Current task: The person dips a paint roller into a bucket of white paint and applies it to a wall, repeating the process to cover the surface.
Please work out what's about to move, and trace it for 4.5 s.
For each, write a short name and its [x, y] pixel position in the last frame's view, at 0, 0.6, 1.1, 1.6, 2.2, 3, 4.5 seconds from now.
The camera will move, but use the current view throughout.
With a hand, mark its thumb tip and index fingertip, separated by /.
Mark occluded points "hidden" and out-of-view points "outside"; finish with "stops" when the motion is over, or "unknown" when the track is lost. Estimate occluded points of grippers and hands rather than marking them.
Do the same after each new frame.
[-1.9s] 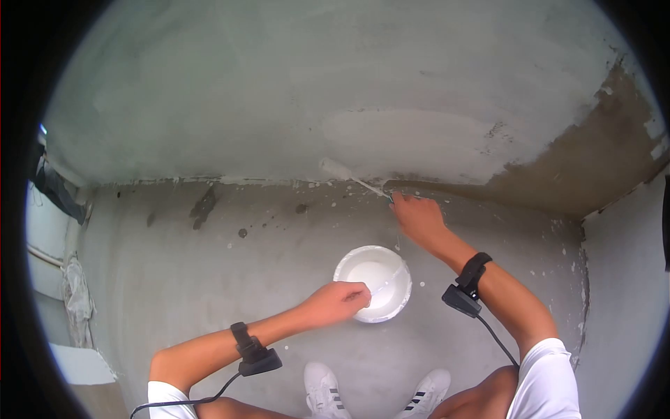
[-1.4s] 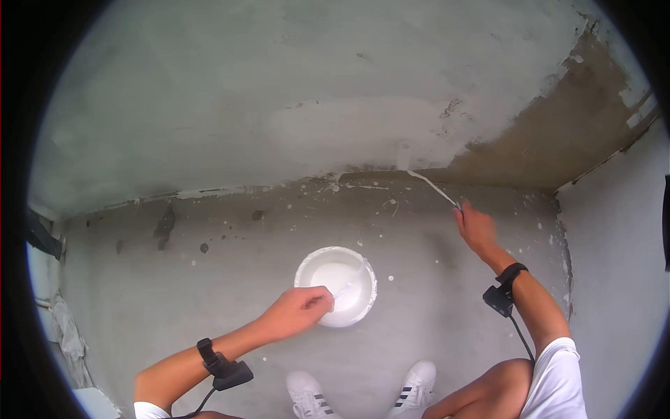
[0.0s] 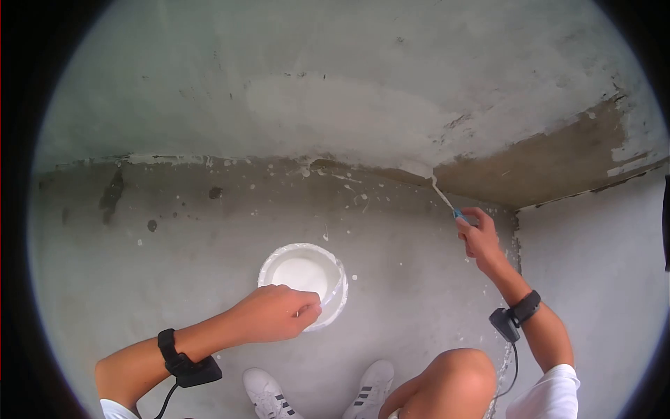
small paint roller with blue handle: [441, 194] [427, 196] [402, 199] [395, 195] [359, 194] [343, 183] [326, 178]
white paint bucket: [303, 285] [296, 281] [298, 281] [290, 283] [288, 284] [275, 286] [276, 291]
left hand: [314, 311]/[302, 320] [317, 312]/[308, 319] [315, 315]/[307, 321] [303, 313]/[296, 320] [307, 314]/[297, 321] [291, 323]/[287, 321] [294, 325]/[287, 326]
right hand: [459, 220]/[460, 216] [440, 230]/[443, 224] [413, 224]/[415, 219] [405, 222]/[409, 216] [370, 217]/[376, 210] [365, 210]/[375, 201] [344, 186]/[340, 198]

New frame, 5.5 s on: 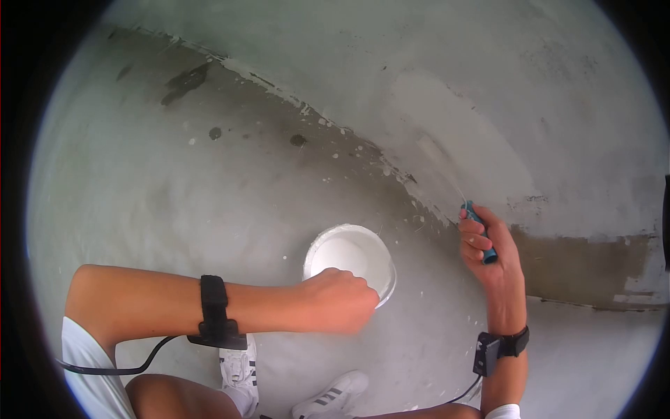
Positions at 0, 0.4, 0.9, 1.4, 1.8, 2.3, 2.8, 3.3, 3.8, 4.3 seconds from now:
small paint roller with blue handle: [459, 186] [397, 185] [394, 181] [387, 167] [397, 168] [480, 162] [416, 123] [472, 189] [511, 253] [491, 251]
white paint bucket: [349, 268] [351, 272] [353, 269] [355, 268] [354, 269] [358, 280] [362, 282] [368, 282] [370, 282] [374, 284]
right hand: [473, 206]/[468, 214] [398, 194]/[395, 199] [391, 185]/[390, 187] [383, 169]/[383, 169] [398, 170]/[398, 171] [479, 181]/[469, 188] [429, 178]/[435, 183] [479, 223]/[482, 227] [503, 291]/[502, 294] [477, 280]/[463, 287]

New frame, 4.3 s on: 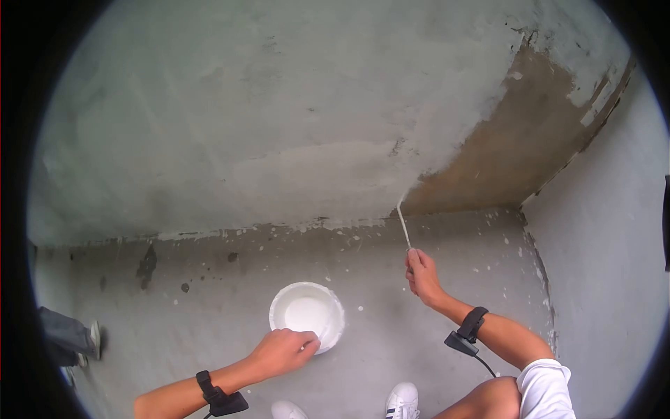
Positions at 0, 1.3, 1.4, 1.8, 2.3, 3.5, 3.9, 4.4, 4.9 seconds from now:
small paint roller with blue handle: [401, 217] [411, 199] [409, 199] [415, 191] [410, 198] [418, 195] [422, 194] [400, 218] [390, 173]
right hand: [411, 248]/[407, 264] [412, 231]/[406, 246] [411, 232]/[404, 248] [413, 225]/[404, 240] [411, 230]/[402, 247] [417, 232]/[409, 242] [419, 231]/[414, 240] [406, 251]/[402, 264] [388, 213]/[382, 229]

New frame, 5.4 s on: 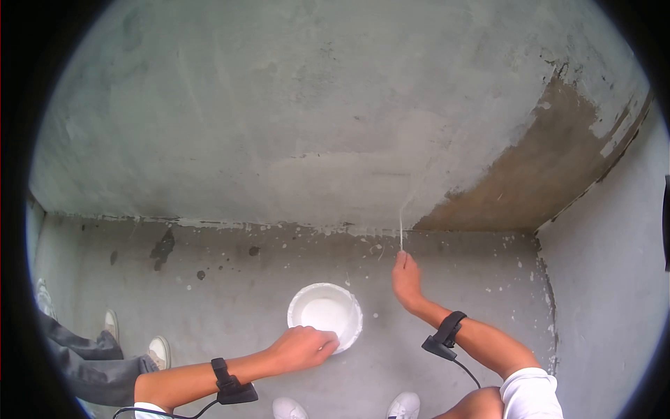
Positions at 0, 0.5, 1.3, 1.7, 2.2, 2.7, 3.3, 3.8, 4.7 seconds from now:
small paint roller with blue handle: [401, 220] [386, 216] [376, 191] [397, 202] [312, 186] [306, 188] [444, 238] [399, 247] [410, 246]
white paint bucket: [325, 317] [318, 320] [316, 319] [312, 319] [317, 319] [320, 317] [326, 317] [339, 328] [354, 343]
left hand: [333, 344]/[326, 349] [329, 345]/[326, 347] [327, 345]/[324, 347] [328, 345]/[321, 350] [327, 345]/[319, 351] [331, 344]/[326, 347] [326, 347]/[320, 349] [348, 357]/[340, 361] [362, 368]/[357, 369]
right hand: [402, 251]/[398, 264] [388, 252]/[389, 263] [395, 218]/[402, 220] [420, 242]/[425, 232] [344, 219]/[351, 211] [338, 216]/[344, 210] [462, 263]/[467, 264] [428, 262]/[435, 259] [437, 260]/[441, 253]

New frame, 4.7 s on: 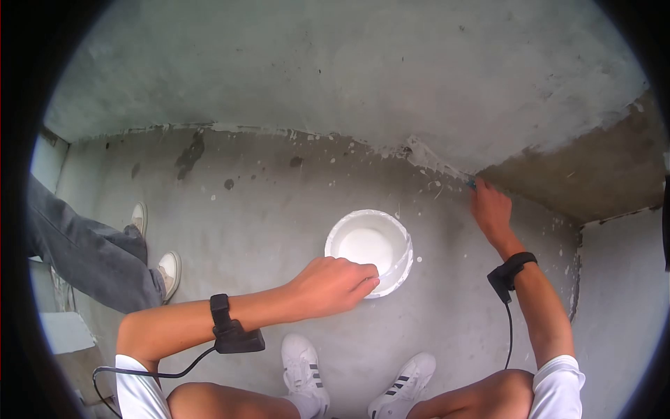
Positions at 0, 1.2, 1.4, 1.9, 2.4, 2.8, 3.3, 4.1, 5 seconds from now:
small paint roller with blue handle: [447, 169] [496, 199] [510, 194] [562, 157] [493, 200] [493, 200] [562, 163] [505, 204] [501, 201]
white paint bucket: [368, 252] [379, 259] [378, 258] [379, 257] [381, 254] [381, 255] [384, 261] [385, 245] [379, 248]
left hand: [371, 285]/[365, 286] [346, 226]/[344, 227] [343, 227]/[343, 228] [346, 228]/[346, 229] [348, 227]/[347, 229] [356, 237]/[353, 238] [363, 251]/[357, 253] [362, 250]/[359, 249] [362, 260]/[358, 258]
right hand: [473, 192]/[478, 186] [489, 223]/[488, 237] [496, 230]/[498, 243] [528, 176]/[531, 187] [482, 238]/[483, 243] [490, 231]/[490, 242] [544, 206]/[542, 217] [495, 240]/[499, 246] [501, 212]/[501, 224]

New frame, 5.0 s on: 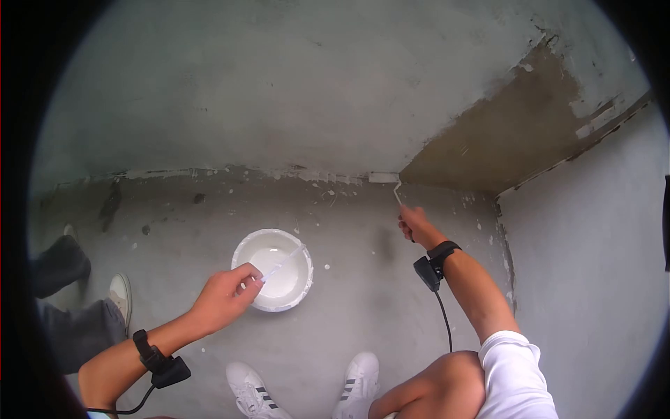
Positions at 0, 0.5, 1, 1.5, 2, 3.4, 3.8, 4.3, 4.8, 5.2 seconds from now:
small paint roller with blue handle: [397, 196] [428, 169] [478, 120] [437, 167] [411, 194] [400, 196] [398, 195] stops
white paint bucket: [272, 270] [264, 269] [266, 266] [271, 259] [274, 254] [259, 264] stops
left hand: [258, 284]/[257, 282] [259, 289]/[261, 287] [256, 289]/[260, 286] [268, 284]/[271, 282] [272, 281]/[275, 280] [261, 272]/[262, 271] [253, 259]/[256, 256] [243, 247]/[245, 243] [234, 237]/[238, 236] [232, 236]/[234, 231]
right hand: [400, 205]/[402, 217] [432, 194]/[431, 212] [467, 142]/[455, 160] [433, 193]/[430, 210] [412, 215]/[414, 231] [401, 211]/[403, 223] [400, 212]/[403, 224] stops

